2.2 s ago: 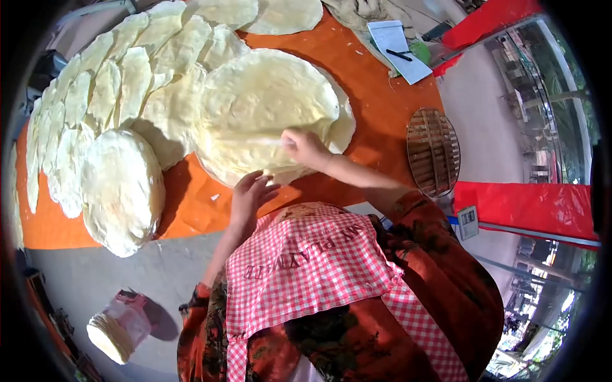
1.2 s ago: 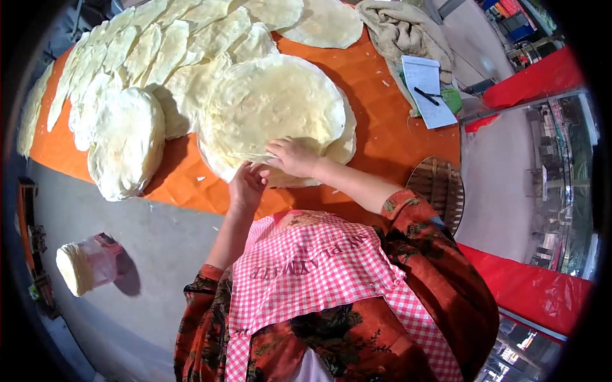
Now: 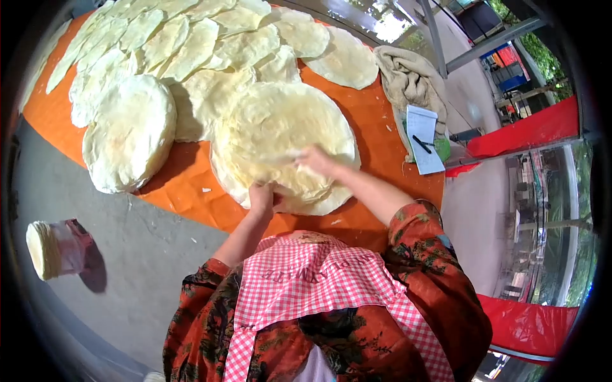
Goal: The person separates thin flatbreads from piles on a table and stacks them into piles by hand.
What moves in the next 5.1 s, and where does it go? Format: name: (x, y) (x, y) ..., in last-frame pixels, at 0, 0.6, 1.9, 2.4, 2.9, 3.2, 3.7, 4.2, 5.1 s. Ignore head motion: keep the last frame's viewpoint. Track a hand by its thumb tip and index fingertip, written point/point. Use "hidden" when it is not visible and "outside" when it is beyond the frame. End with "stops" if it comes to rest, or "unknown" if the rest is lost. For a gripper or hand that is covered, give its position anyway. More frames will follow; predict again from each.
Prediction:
stack of thin flatbreads: (285, 129) (279, 130) (291, 129) (293, 139) (289, 140) (290, 139) (282, 122) (289, 113) (291, 140)
left hand: (276, 178)/(276, 184) (273, 183)/(277, 186) (271, 174)/(274, 171) (269, 204)/(259, 198) (265, 200)/(252, 194) (269, 201)/(260, 191) (290, 205)/(282, 189) (297, 212)/(294, 197) (303, 218)/(302, 203)
right hand: (299, 160)/(292, 156) (287, 182)/(280, 173) (301, 163)/(297, 163) (302, 178)/(298, 176) (298, 194)/(290, 177) (295, 197)/(290, 173) (299, 147)/(293, 141) (311, 116)/(306, 114) (315, 195)/(301, 175)

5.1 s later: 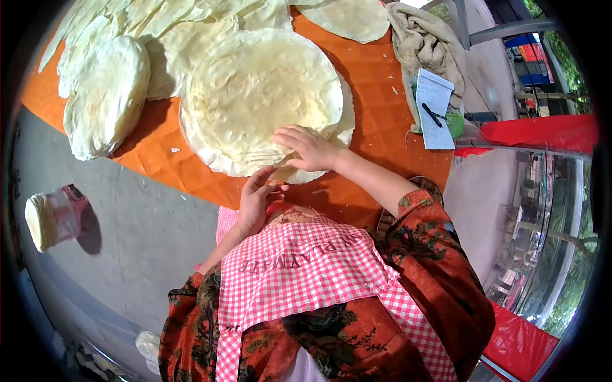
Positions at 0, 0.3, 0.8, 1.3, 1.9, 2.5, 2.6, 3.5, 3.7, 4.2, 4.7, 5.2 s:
stack of thin flatbreads: (265, 94) (266, 94) (260, 61) (259, 92) (255, 69) (262, 88) (262, 89) (266, 92) (265, 93) (264, 44) (265, 99) (250, 48)
left hand: (273, 186)/(274, 169) (274, 186)/(274, 167) (279, 181)/(280, 168) (278, 182)/(279, 160) (281, 179)/(276, 159) (245, 167)/(243, 161) (246, 168)/(244, 160) (269, 157)/(265, 145) (269, 158)/(268, 147) (268, 156)/(269, 155) (269, 159)/(269, 148) (214, 175)/(208, 175)
right hand: (291, 159)/(275, 135) (296, 155)/(277, 137) (302, 54)/(287, 51) (292, 137)/(285, 136) (299, 70)/(290, 65) (295, 126)/(281, 124) (293, 131)/(279, 127) (294, 139)/(282, 124) (289, 145)/(278, 133) (310, 61)/(297, 58) (287, 147)/(279, 136) (280, 95)/(270, 98)

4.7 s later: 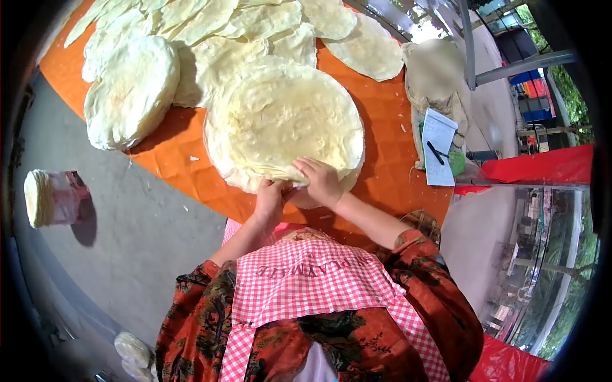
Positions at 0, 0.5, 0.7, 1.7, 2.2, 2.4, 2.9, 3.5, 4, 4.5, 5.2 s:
stack of thin flatbreads: (289, 124) (295, 76) (273, 124) (268, 115) (268, 122) (270, 109) (251, 85) (272, 23) (269, 115) (267, 138) (263, 153)
left hand: (286, 180)/(286, 171) (231, 188)/(225, 187) (238, 184)/(236, 185) (225, 169)/(235, 165) (239, 178)/(238, 165) (242, 176)/(240, 171) (243, 175)/(242, 170) (237, 173)/(237, 168) (241, 168)/(244, 162) (193, 156)/(216, 156) (215, 179)/(219, 165)
right hand: (303, 172)/(297, 160) (314, 123)/(304, 124) (284, 170)/(277, 169) (265, 174)/(272, 159) (272, 174)/(263, 161) (291, 139)/(288, 140) (283, 101)/(283, 93) (291, 93)/(277, 80) (267, 172)/(268, 159) (262, 199)/(260, 190) (305, 120)/(320, 101)

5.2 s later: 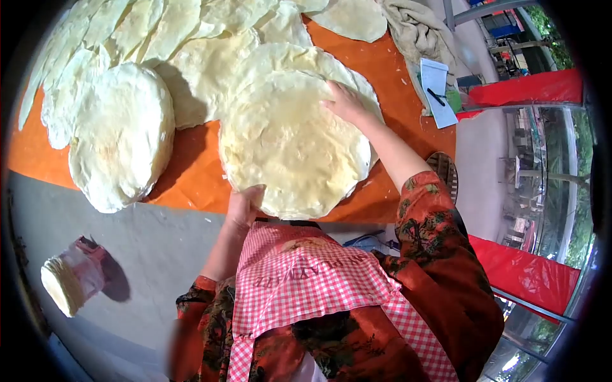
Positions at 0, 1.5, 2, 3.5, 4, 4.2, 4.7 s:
stack of thin flatbreads: (294, 145) (294, 118) (297, 117) (114, 134) stops
left hand: (262, 189)/(257, 173) (252, 162)/(246, 147) (261, 156)/(253, 143) (68, 198)/(72, 185) (78, 190)/(81, 181) (81, 192)/(80, 187) (232, 162)/(238, 160)
right hand: (325, 101)/(333, 79) (368, 116)/(353, 114) (354, 109)/(346, 102) (152, 66)/(171, 64) (143, 96)/(160, 93) (160, 113)/(178, 98) (285, 160)/(283, 149)

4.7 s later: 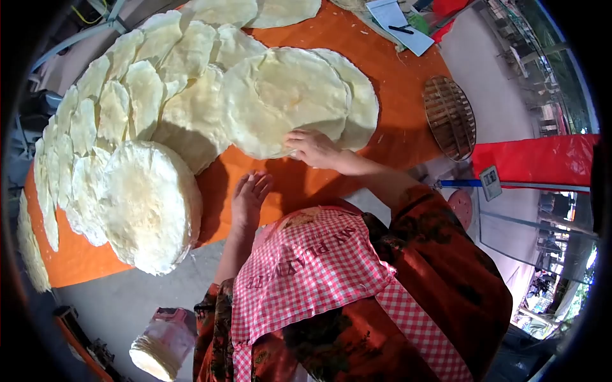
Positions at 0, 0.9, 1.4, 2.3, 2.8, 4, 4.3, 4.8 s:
single thin flatbread: (284, 102) (284, 103) (282, 102) (289, 103) (286, 102) (282, 30) (290, 98) outside
left hand: (250, 177)/(254, 173) (292, 157)/(277, 139) (285, 151)/(278, 143) (288, 157)/(282, 147) (290, 157)/(287, 145) (287, 162)/(280, 158) (287, 171)/(282, 169) (283, 163)/(282, 162)
right hand: (294, 153)/(288, 146) (305, 154)/(292, 130) (297, 145)/(291, 134) (309, 140)/(303, 136) (307, 159)/(296, 135) (294, 28)/(290, 33) (310, 131)/(305, 132) outside

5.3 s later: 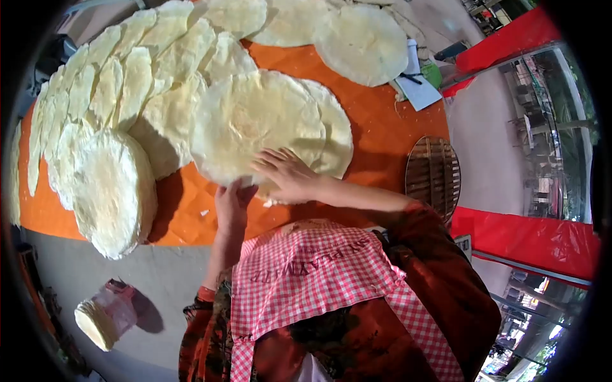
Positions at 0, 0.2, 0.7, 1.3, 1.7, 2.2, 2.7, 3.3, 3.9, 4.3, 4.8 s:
small bunch of thin flatbreads: (258, 127) (250, 99) (245, 100) (259, 122) (259, 122) (251, 62) (289, 124) (283, 134) (255, 122) (265, 140) (265, 140)
left hand: (236, 180)/(238, 173) (215, 186)/(217, 182) (229, 186)/(229, 188) (231, 185)/(232, 187) (236, 182)/(239, 176) (240, 199)/(239, 199) (261, 201)/(263, 194) (243, 191)/(245, 184) (273, 219)/(268, 201) (273, 212)/(268, 200) (270, 204)/(264, 197)
right hand: (267, 185)/(253, 161) (263, 107)/(255, 114) (268, 99)/(270, 103) (265, 161)/(265, 160) (262, 179)/(261, 170) (295, 79)/(293, 82) (315, 174)/(310, 172) (304, 185)/(301, 183) (289, 185)/(288, 186) (294, 197)/(291, 191) (294, 210)/(281, 188)

